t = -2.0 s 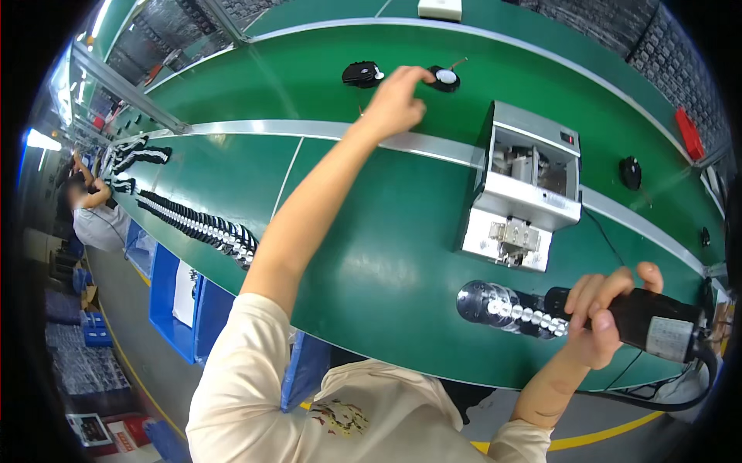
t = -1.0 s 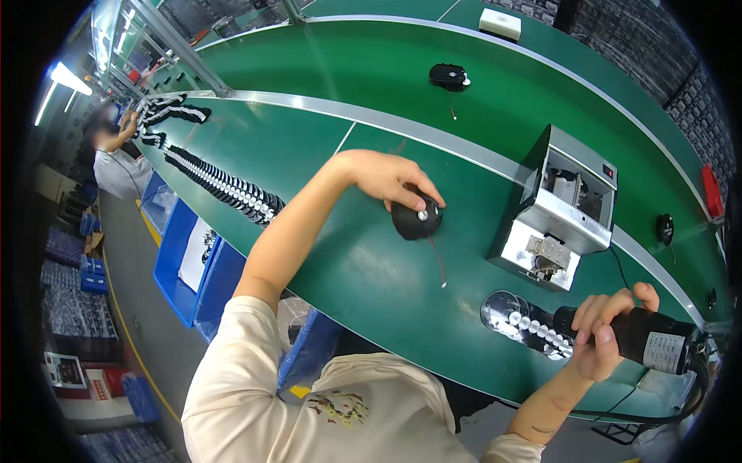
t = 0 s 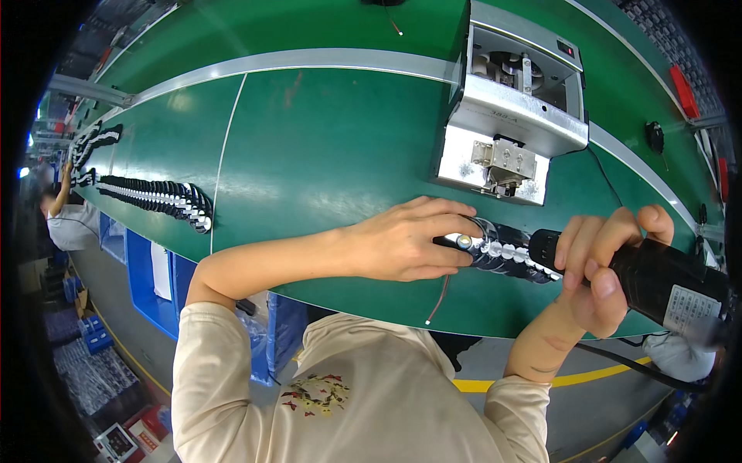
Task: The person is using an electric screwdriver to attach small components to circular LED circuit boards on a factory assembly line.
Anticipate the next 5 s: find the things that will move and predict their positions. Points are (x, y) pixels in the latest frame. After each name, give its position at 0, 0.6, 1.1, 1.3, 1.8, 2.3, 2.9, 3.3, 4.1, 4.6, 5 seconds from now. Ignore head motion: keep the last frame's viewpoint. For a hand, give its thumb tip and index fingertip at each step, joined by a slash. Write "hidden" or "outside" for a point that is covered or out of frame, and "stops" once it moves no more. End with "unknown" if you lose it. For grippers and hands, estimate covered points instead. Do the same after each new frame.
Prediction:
black electric screwdriver: (638, 277) (640, 216) (622, 165) (615, 244) (570, 246) (563, 243) (631, 174) (617, 186) (579, 275) (530, 304) (503, 295)
left hand: (448, 270)/(464, 260) (447, 267)/(454, 261) (441, 269)/(452, 264) (446, 271)/(457, 266) (444, 272)/(454, 268) (444, 271)/(455, 267) (444, 268)/(459, 265) (443, 271)/(458, 267) (445, 271)/(460, 269) (445, 275)/(458, 272) (445, 281)/(453, 277)
right hand: (601, 286)/(650, 190) (638, 205)/(674, 124) (598, 139)/(608, 76) (601, 255)/(646, 183) (523, 241)/(579, 204) (519, 245)/(562, 202) (630, 153)/(648, 84) (599, 179)/(616, 95) (569, 280)/(634, 225) (504, 320)/(572, 286) (490, 329)/(543, 302)

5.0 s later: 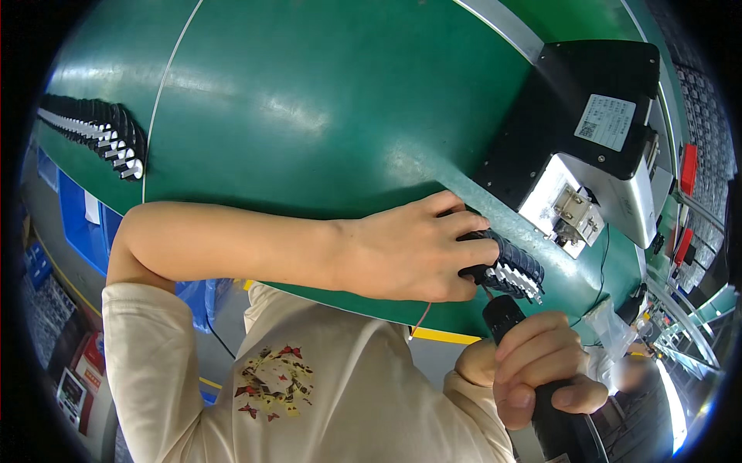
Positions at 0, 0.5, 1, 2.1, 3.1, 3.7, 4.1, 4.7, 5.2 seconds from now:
black electric screwdriver: (548, 394) (610, 397) (630, 323) (644, 324) stops
black mouse shell with red wire: (473, 251) (446, 259) (686, 222) stops
short stack of black and silver covers: (514, 270) (514, 270) (514, 270) (514, 270) (514, 270) (514, 270) (515, 279) (522, 276) (566, 287)
long stack of black and silver covers: (114, 134) (114, 134) (114, 134) (119, 104) (211, 142) (243, 159) (330, 192) (358, 202) (442, 215)
left hand: (440, 287)/(450, 283) (416, 282)/(456, 283) (319, 51)/outside (67, 126)/(84, 58) (256, 205)/(322, 111) (322, 221)/(408, 163) (426, 255)/(503, 225) (380, 254)/(464, 204) (348, 232)/(417, 175)
right hand: (506, 387)/(567, 395) (599, 431)/(647, 406) (642, 314)/(663, 292) (154, 152)/(151, 68) (468, 450)/(504, 435) (496, 288)/(554, 247) (492, 285)/(550, 245) (521, 290)/(555, 251) (562, 299)/(591, 276)

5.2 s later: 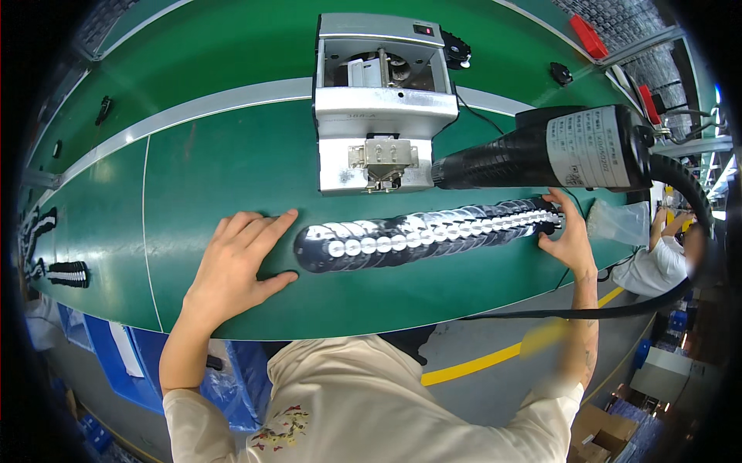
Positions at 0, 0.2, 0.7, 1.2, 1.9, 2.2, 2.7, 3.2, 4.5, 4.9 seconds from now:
black electric screwdriver: (545, 154) (545, 154) (545, 154) (545, 154) (545, 154) (545, 154) (545, 154) (548, 146) (567, 198) (521, 173)
black mouse shell with red wire: (104, 109) (104, 109) (104, 109) (104, 109) (104, 109) (104, 109) (104, 109) (143, 93) (392, 260) (405, 261)
short stack of black and silver covers: (522, 219) (545, 218) (543, 221) (543, 221) (543, 221) (543, 221) (543, 221) (543, 221) hidden hidden
long stack of black and silver covers: (388, 242) (425, 233) stops
medium stack of black and silver covers: (68, 274) (68, 274) (68, 274) (68, 273) (78, 276) (96, 274) (113, 264) stops
left hand: (283, 278)/(291, 214) (281, 275)/(289, 214) (194, 269)/(190, 218) (84, 289)/(79, 238) (97, 276)/(98, 219) (130, 275)/(136, 208) (146, 99)/(160, 50) (135, 105)/(148, 65) (363, 281)/(387, 264) (373, 274)/(387, 265)
right hand: (544, 234)/(551, 193) (564, 235)/(570, 194) (534, 388)/(535, 363) (378, 382)/(336, 348) (375, 385)/(329, 344) (367, 390)/(322, 340) (390, 331)/(400, 282) (445, 170)/(537, 86) (614, 254)/(606, 120) (606, 236)/(608, 88)

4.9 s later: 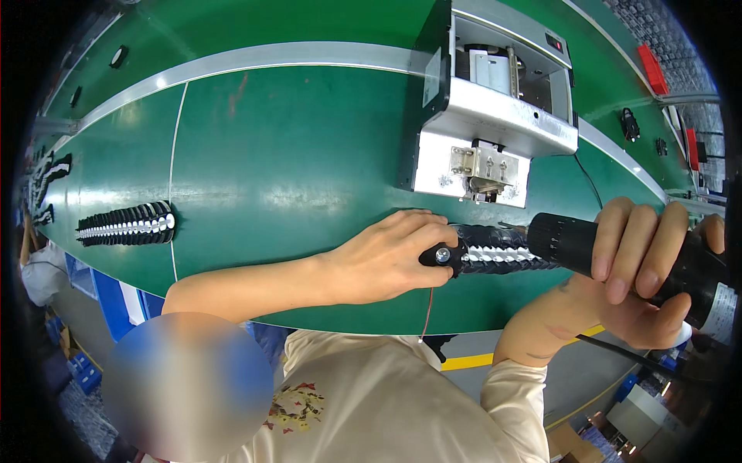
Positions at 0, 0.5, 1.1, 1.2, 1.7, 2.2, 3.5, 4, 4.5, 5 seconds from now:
black electric screwdriver: (638, 262) (616, 209) (579, 290) (569, 287) (543, 301) (622, 286) (527, 343) (574, 336) (648, 303) (649, 306)
black mouse shell with red wire: (442, 253) (440, 255) (439, 255) (438, 254) (439, 253) (440, 247) (439, 248) (439, 247) (374, 255) outside
black mouse shell with red wire: (118, 56) (118, 56) (118, 56) (118, 56) (118, 56) (118, 56) (118, 56) (118, 56) (118, 56) (240, 12)
left hand: (427, 278)/(445, 272) (422, 277)/(442, 274) (424, 281)/(436, 276) (425, 281)/(438, 276) (425, 280)/(436, 274) (427, 274)/(438, 268) (430, 278)/(439, 270) (422, 278)/(442, 267) (353, 266)/(388, 249) (236, 9)/outside
right hand: (672, 339)/(719, 221) (654, 242)/(676, 145) (584, 309)/(640, 245) (576, 303)/(630, 244) (527, 305)/(572, 268) (652, 295)/(690, 224) (500, 342)/(557, 315) (576, 362)/(641, 302) (653, 322)/(695, 258) (618, 292)/(658, 234)

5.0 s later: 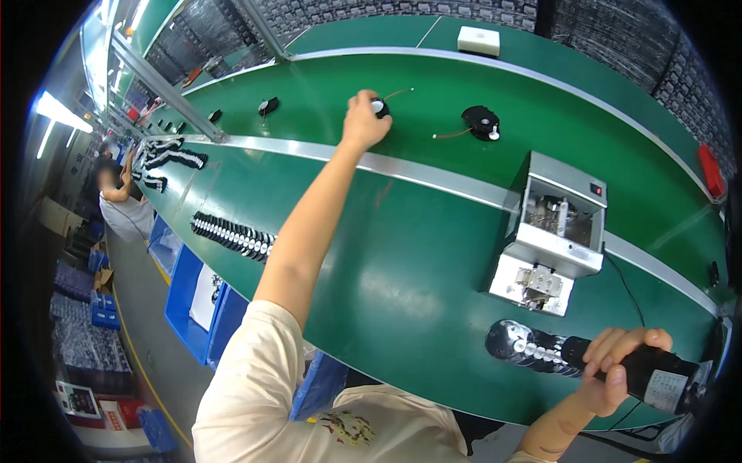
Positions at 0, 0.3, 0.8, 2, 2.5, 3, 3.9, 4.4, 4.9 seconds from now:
black electric screwdriver: (634, 370) (627, 366) (632, 387) (627, 353) (615, 304) (583, 360) (609, 336) (609, 302) (590, 355)
black mouse shell with red wire: (379, 109) (388, 106) (352, 227) (507, 337) (494, 338) stops
left hand: (388, 117)/(373, 94) (405, 112)/(367, 89) (343, 226)/(385, 164) (487, 362)/(501, 356) (482, 362)/(494, 358) stops
right hand: (616, 368)/(657, 324) (598, 363)/(634, 324) (598, 383)/(651, 339) (618, 359)/(660, 298) (608, 287)/(632, 229) (567, 360)/(616, 322) (609, 335)/(649, 277) (605, 290)/(631, 239) (579, 356)/(626, 308)

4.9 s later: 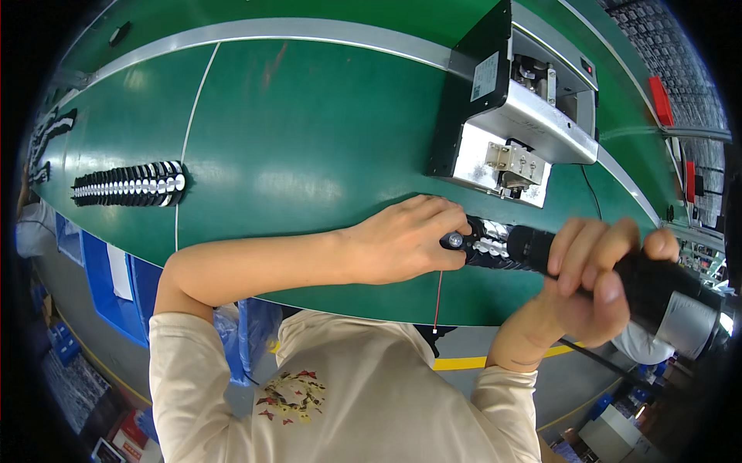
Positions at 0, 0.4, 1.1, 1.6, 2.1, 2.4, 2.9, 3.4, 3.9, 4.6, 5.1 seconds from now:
black electric screwdriver: (620, 281) (587, 297) (612, 330) (638, 324) (636, 305) (640, 325) (633, 324) (641, 293) (644, 201) (597, 268) (645, 251)
black mouse shell with red wire: (456, 240) (456, 239) (454, 235) outside stops
black mouse shell with red wire: outside outside outside outside outside (421, 170) (467, 247) (472, 240) (455, 238) stops
left hand: (437, 261)/(454, 257) (441, 264)/(451, 259) (432, 261)/(456, 251) (322, 19)/outside outside (282, 151)/(355, 100) (441, 269)/(460, 263) (449, 265)/(465, 257) (436, 263)/(453, 257) stops
right hand: (607, 281)/(661, 230) (557, 296)/(605, 254) (603, 352)/(664, 305) (613, 327)/(656, 283) (612, 299)/(644, 252) (604, 323)/(660, 283) (595, 329)/(656, 287) (629, 301)/(680, 245) (629, 181)/(659, 124) (546, 251)/(592, 218) (639, 239)/(680, 180)

